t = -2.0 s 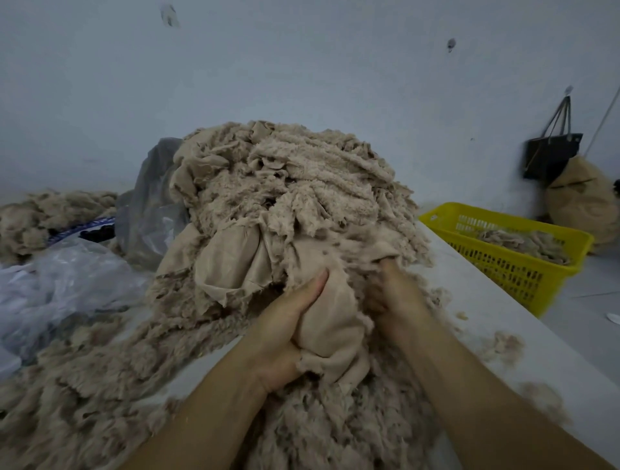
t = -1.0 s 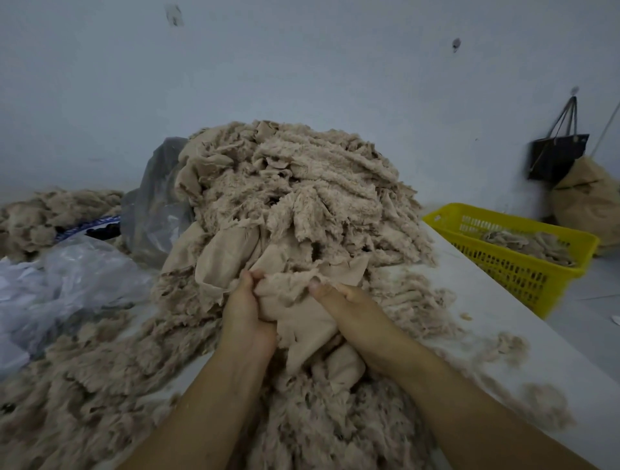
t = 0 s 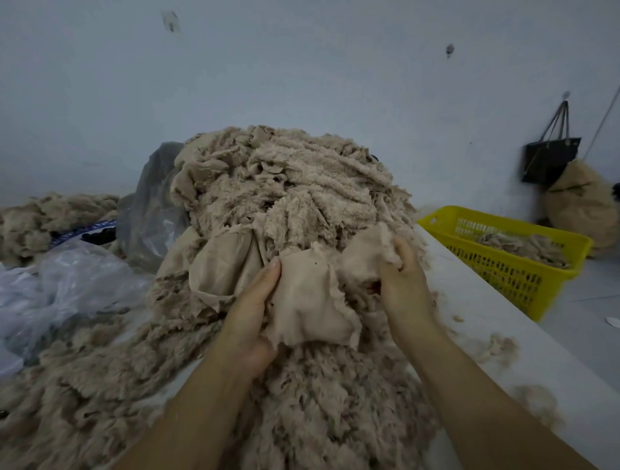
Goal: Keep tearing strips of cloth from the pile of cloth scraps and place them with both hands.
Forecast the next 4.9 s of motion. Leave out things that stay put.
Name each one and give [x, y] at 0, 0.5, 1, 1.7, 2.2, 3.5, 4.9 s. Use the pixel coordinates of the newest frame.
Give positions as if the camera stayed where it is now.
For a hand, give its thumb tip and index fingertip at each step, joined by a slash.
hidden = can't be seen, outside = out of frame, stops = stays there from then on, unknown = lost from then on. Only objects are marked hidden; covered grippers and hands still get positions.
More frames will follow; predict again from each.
smooth beige cloth scrap: [325, 291] [430, 226] hidden hidden hidden hidden hidden
beige cloth scrap: hidden [314, 275] [304, 280] [295, 253] [289, 289] [307, 296] [297, 313]
left hand: [282, 262]/[305, 259] [260, 262]/[282, 272] [274, 280]/[278, 281] [230, 286]/[234, 280] [269, 268]/[297, 260] [288, 291]/[290, 298] [289, 281]/[305, 288]
right hand: [376, 248]/[372, 226] [458, 225]/[428, 232] [323, 297]/[319, 299] [358, 252]/[355, 255] [298, 301]/[309, 307] [395, 267]/[387, 279] [294, 287]/[305, 310]

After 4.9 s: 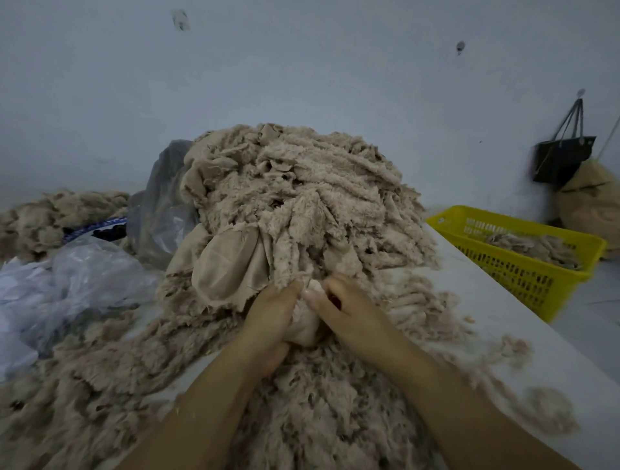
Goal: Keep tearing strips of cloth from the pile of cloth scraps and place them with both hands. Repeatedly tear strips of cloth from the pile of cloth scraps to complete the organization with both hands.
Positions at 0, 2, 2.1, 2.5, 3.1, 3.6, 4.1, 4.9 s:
fuzzy beige cloth strip: hidden [289, 307] [291, 312] [332, 319] [333, 311] [372, 305] [323, 322] [317, 311]
right hand: [303, 286]/[314, 309] [290, 326]/[323, 338] [289, 333]/[322, 343] [323, 310]/[325, 317] [328, 291]/[334, 291] [357, 268]/[355, 273] [327, 282]/[316, 305] [337, 261]/[325, 288]

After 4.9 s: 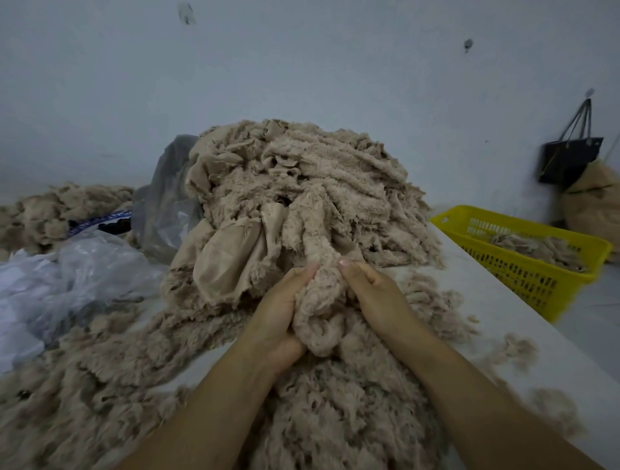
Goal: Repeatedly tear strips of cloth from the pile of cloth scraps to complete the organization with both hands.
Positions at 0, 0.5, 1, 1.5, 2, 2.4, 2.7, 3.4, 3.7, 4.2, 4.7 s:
fuzzy beige cloth strip: [323, 305] [326, 293] [313, 291] [358, 269] [380, 257] [475, 267] [464, 249] [440, 254] stops
heap of beige cloth shreds: [347, 415] [347, 415] [347, 415] [347, 415] [347, 415] [453, 415] [463, 444] hidden hidden hidden hidden
fuzzy beige cloth strip: hidden hidden hidden hidden hidden hidden hidden [312, 241] [311, 265] [348, 269] [311, 299]
left hand: [322, 267]/[344, 269] [311, 262]/[323, 256] [260, 261]/[259, 247] [371, 304]/[367, 288] [329, 245]/[344, 245] [431, 289]/[428, 274] [438, 290]/[436, 274] [293, 264]/[301, 259] [301, 230]/[316, 242] [372, 288]/[382, 330] [316, 251]/[338, 271]
right hand: [342, 257]/[329, 284] [325, 287]/[344, 296] [318, 264]/[329, 287] [370, 239]/[361, 247] [377, 238]/[368, 262] [462, 255]/[461, 264] [466, 242]/[453, 240] [309, 247]/[318, 255] [304, 278]/[317, 304] [347, 250]/[332, 264] [309, 294]/[317, 325]

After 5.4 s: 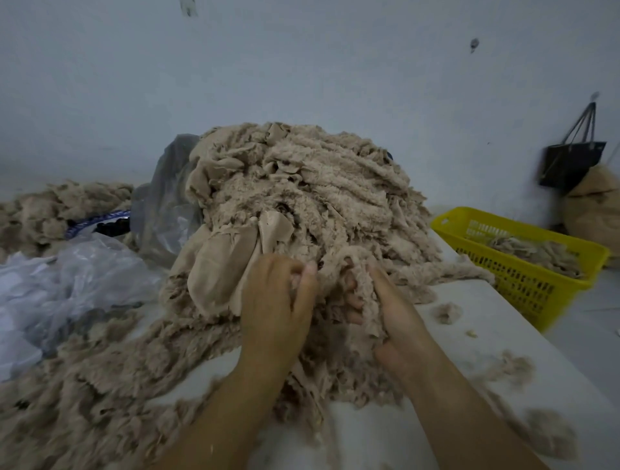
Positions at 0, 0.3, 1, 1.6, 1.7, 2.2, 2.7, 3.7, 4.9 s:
fuzzy beige cloth strip: [356, 286] [315, 292] [323, 303] hidden hidden hidden hidden hidden hidden
fuzzy beige cloth scrap: hidden hidden hidden [332, 268] [327, 283] [328, 294] [308, 288] [325, 295] [331, 291]
left hand: [311, 267]/[309, 280] [300, 261]/[326, 266] [317, 262]/[337, 257] [301, 284]/[304, 297] [323, 290]/[324, 308] [320, 282]/[331, 286] [286, 267]/[299, 267] [326, 284]/[323, 281] [341, 287]/[343, 266]
right hand: [363, 261]/[338, 265] [313, 301]/[313, 312] [302, 301]/[310, 268] [350, 276]/[334, 286] [334, 277]/[314, 292] [340, 265]/[322, 265] [361, 254]/[355, 292] [333, 276]/[321, 289] [359, 253]/[325, 278]

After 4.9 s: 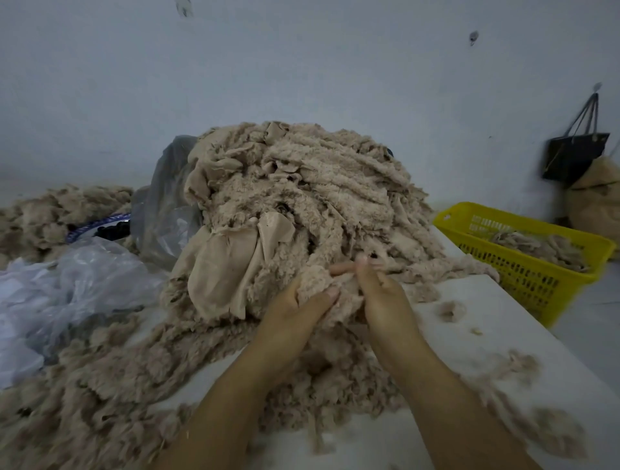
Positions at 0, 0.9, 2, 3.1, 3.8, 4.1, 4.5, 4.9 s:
fuzzy beige cloth scrap: [331, 291] [398, 237] hidden hidden hidden hidden hidden hidden
fleecy beige cloth scrap: hidden hidden [343, 280] [330, 262] [304, 276] [309, 282] [348, 295] [332, 291]
left hand: [342, 287]/[343, 266] [309, 268]/[319, 268] [336, 272]/[349, 288] [227, 263]/[235, 253] [265, 258]/[283, 257] [221, 263]/[222, 265] [328, 275]/[344, 291] [323, 278]/[331, 299]
right hand: [359, 251]/[325, 277] [417, 237]/[407, 241] [317, 297]/[326, 327] [413, 256]/[412, 251] [307, 295]/[319, 310] [397, 259]/[412, 253] [361, 258]/[331, 282] [348, 259]/[339, 280]

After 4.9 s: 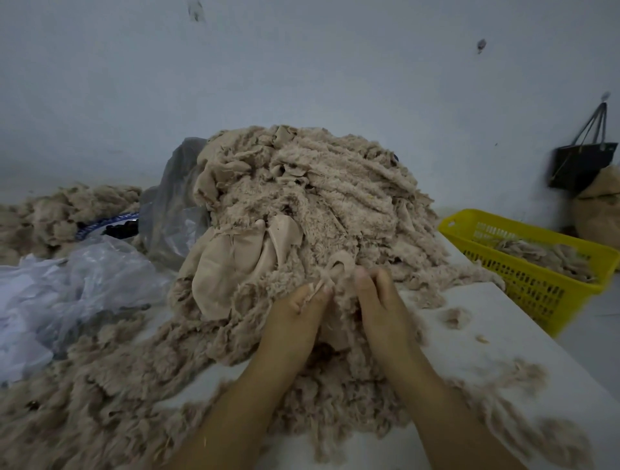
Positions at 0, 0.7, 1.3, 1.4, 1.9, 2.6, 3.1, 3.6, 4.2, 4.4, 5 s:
fleecy beige cloth scrap: [339, 296] [299, 296] [329, 275] [330, 282] [297, 282] [369, 282] hidden hidden hidden hidden hidden
wide beige cloth piece: hidden hidden hidden hidden hidden hidden [303, 298] [315, 300] [320, 301] [330, 330] [304, 276]
left hand: [331, 282]/[338, 303] [265, 260]/[286, 259] [261, 262]/[276, 259] [285, 261]/[301, 258] [279, 264]/[293, 262] [263, 257]/[285, 300] [283, 285]/[284, 300] [279, 265]/[288, 282] [296, 269]/[315, 295] [263, 264]/[277, 291] [270, 262]/[296, 253]
right hand: [356, 264]/[346, 284] [419, 262]/[407, 289] [381, 267]/[374, 271] [369, 264]/[349, 276] [399, 252]/[402, 297] [375, 271]/[370, 285] [342, 285]/[338, 284] [356, 271]/[358, 297] [404, 266]/[387, 262] [421, 261]/[402, 256] [311, 312]/[308, 310]

